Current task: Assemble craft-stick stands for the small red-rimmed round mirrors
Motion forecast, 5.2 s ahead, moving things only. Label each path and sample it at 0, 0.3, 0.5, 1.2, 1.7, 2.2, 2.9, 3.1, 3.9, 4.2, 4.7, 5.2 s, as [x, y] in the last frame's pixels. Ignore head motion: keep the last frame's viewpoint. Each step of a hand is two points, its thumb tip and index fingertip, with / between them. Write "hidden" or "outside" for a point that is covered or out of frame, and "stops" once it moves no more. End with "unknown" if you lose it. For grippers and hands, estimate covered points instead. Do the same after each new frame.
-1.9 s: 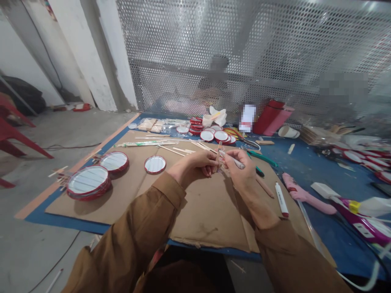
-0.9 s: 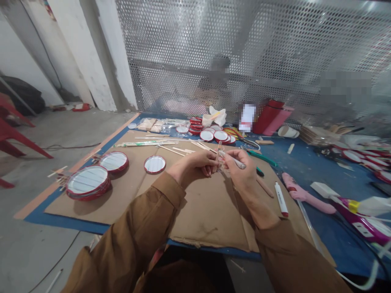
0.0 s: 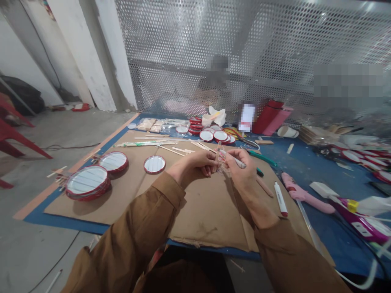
gray marker: [236, 161] [235, 161] [235, 161] [239, 160] [240, 160] [255, 158] hidden hidden hidden hidden [258, 184] [258, 184]
light pink marker: hidden hidden hidden hidden hidden [244, 182] [244, 182] [244, 182] hidden hidden [239, 159] [232, 160]
right hand: [227, 154]/[227, 155] [227, 154]/[226, 155] [226, 154]/[226, 155] [231, 151]/[228, 152] [228, 152]/[225, 153] [245, 161]/[240, 153] [254, 181]/[250, 182] [252, 182]/[248, 184] [236, 179]/[234, 178] [232, 179]/[232, 179] [230, 149]/[229, 151] [223, 152]/[223, 157]

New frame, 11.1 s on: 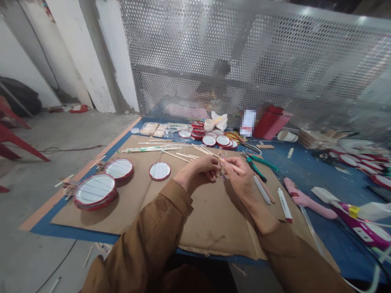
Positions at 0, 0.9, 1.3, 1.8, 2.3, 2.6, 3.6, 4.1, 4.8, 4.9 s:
light pink marker: [233, 167] [233, 166] [237, 165] [239, 164] [241, 159] [243, 157] [240, 169] [238, 170] [234, 170] [233, 169]
left hand: [220, 171]/[220, 172] [220, 170]/[221, 172] [220, 171]/[220, 173] [223, 171]/[221, 172] [230, 168]/[219, 172] [229, 169]/[219, 173] [222, 171]/[222, 173] stops
right hand: [224, 162]/[224, 162] [225, 161]/[226, 163] [228, 159]/[229, 161] [230, 157]/[228, 157] [239, 155]/[235, 147] [239, 154]/[235, 148] [230, 158]/[228, 161] [227, 160]/[225, 162] stops

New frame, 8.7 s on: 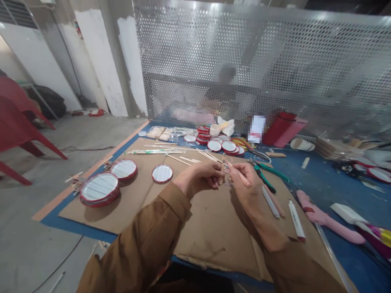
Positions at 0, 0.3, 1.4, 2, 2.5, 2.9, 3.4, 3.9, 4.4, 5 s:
left hand: [225, 177]/[224, 179] [225, 178]/[224, 180] [232, 179]/[222, 181] [228, 178]/[222, 181] [231, 179]/[222, 182] [233, 179]/[222, 181] [229, 179]/[223, 181] stops

